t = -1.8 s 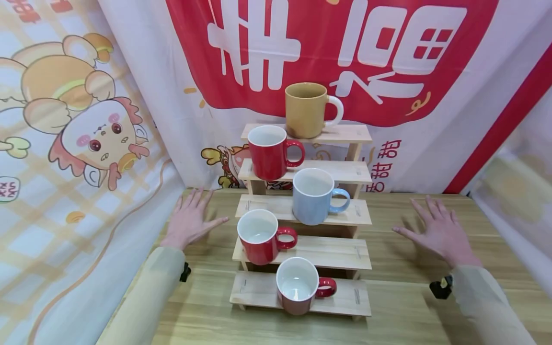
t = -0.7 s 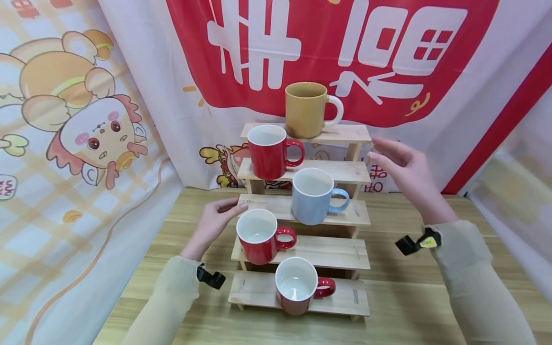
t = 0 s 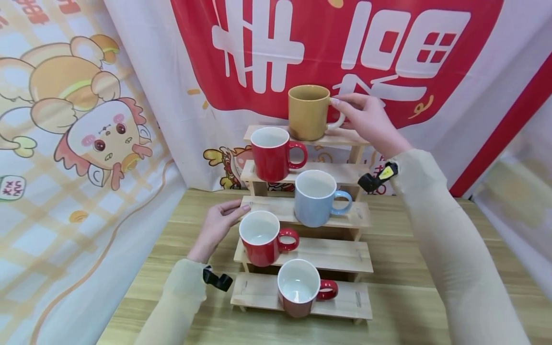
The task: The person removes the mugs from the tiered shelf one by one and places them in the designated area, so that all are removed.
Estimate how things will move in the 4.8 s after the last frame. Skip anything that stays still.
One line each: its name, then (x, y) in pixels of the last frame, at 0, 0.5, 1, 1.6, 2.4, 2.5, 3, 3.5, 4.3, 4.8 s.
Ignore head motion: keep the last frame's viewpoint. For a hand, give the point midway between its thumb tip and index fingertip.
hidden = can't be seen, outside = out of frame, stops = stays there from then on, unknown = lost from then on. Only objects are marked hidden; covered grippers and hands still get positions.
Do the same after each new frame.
mustard yellow mug with white handle: (309, 113) (309, 112) (315, 112) (363, 111) (418, 147) (414, 160) (402, 188) (391, 198) (387, 201) (395, 197)
right hand: (328, 100) (325, 107) (332, 107) (381, 108) (435, 150) (430, 163) (415, 197) (402, 202) (393, 212) (399, 209)

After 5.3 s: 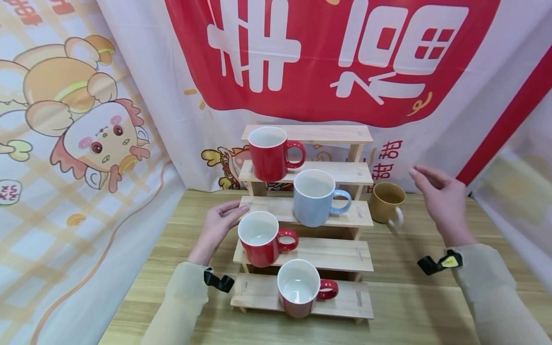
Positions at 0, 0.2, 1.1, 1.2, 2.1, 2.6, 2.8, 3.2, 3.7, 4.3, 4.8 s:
red mug with white interior: (268, 153) (268, 153) (268, 153) (268, 153) (268, 154) (268, 154) (268, 154) (269, 155) (282, 137) (340, 126) (394, 138)
right hand: (408, 168) (396, 157) (299, 141) (294, 141) (284, 146) (284, 146) (284, 146) (286, 147) (302, 131) (364, 121) (419, 136)

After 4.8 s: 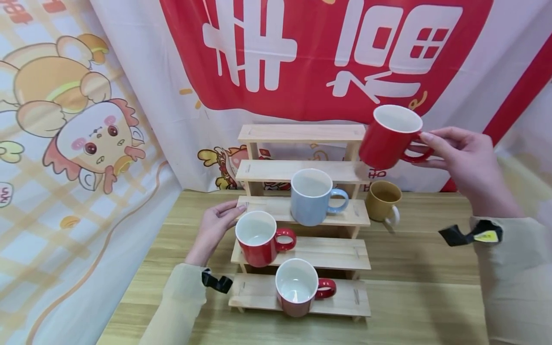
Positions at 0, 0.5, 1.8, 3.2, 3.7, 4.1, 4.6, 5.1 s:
red mug with white interior: (390, 137) (425, 157) (429, 196) (420, 201) stops
right hand: (415, 135) (447, 159) (439, 200) (427, 209) (435, 186) (411, 170) (358, 186) (328, 191)

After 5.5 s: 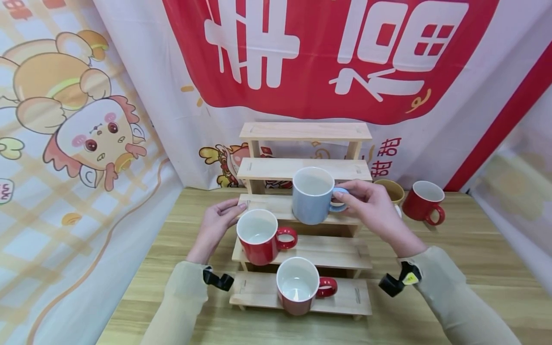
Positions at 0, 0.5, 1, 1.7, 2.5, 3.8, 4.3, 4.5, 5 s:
light blue mug: (312, 196) (313, 195) (314, 195) (345, 198) (393, 196) (479, 211) (490, 203) (487, 198) (473, 195)
right hand: (329, 190) (331, 192) (335, 194) (366, 198) (416, 202) (501, 220) (506, 210) (504, 206) (483, 199)

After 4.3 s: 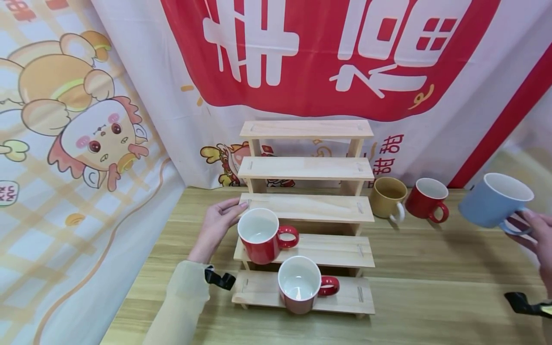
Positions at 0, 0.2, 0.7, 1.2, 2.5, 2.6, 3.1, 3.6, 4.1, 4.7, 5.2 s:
light blue mug: (495, 200) (492, 195) (475, 192) (464, 201) stops
right hand: (512, 207) (509, 203) (489, 196) (474, 207) (476, 212) (479, 208) (474, 180) (419, 172) (340, 202) (293, 228) (278, 232)

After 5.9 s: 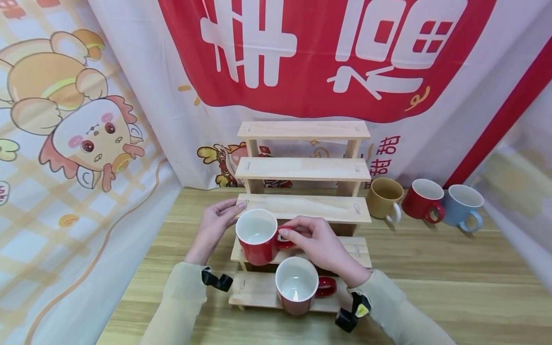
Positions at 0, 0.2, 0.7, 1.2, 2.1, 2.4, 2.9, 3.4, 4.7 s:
red mug with white interior: (257, 237) (259, 237) (261, 234) (282, 214) (352, 205) (380, 203) (412, 198) (397, 214) (380, 233)
right hand: (276, 232) (278, 233) (283, 232) (307, 216) (379, 208) (406, 212) (439, 212) (415, 223) (388, 243)

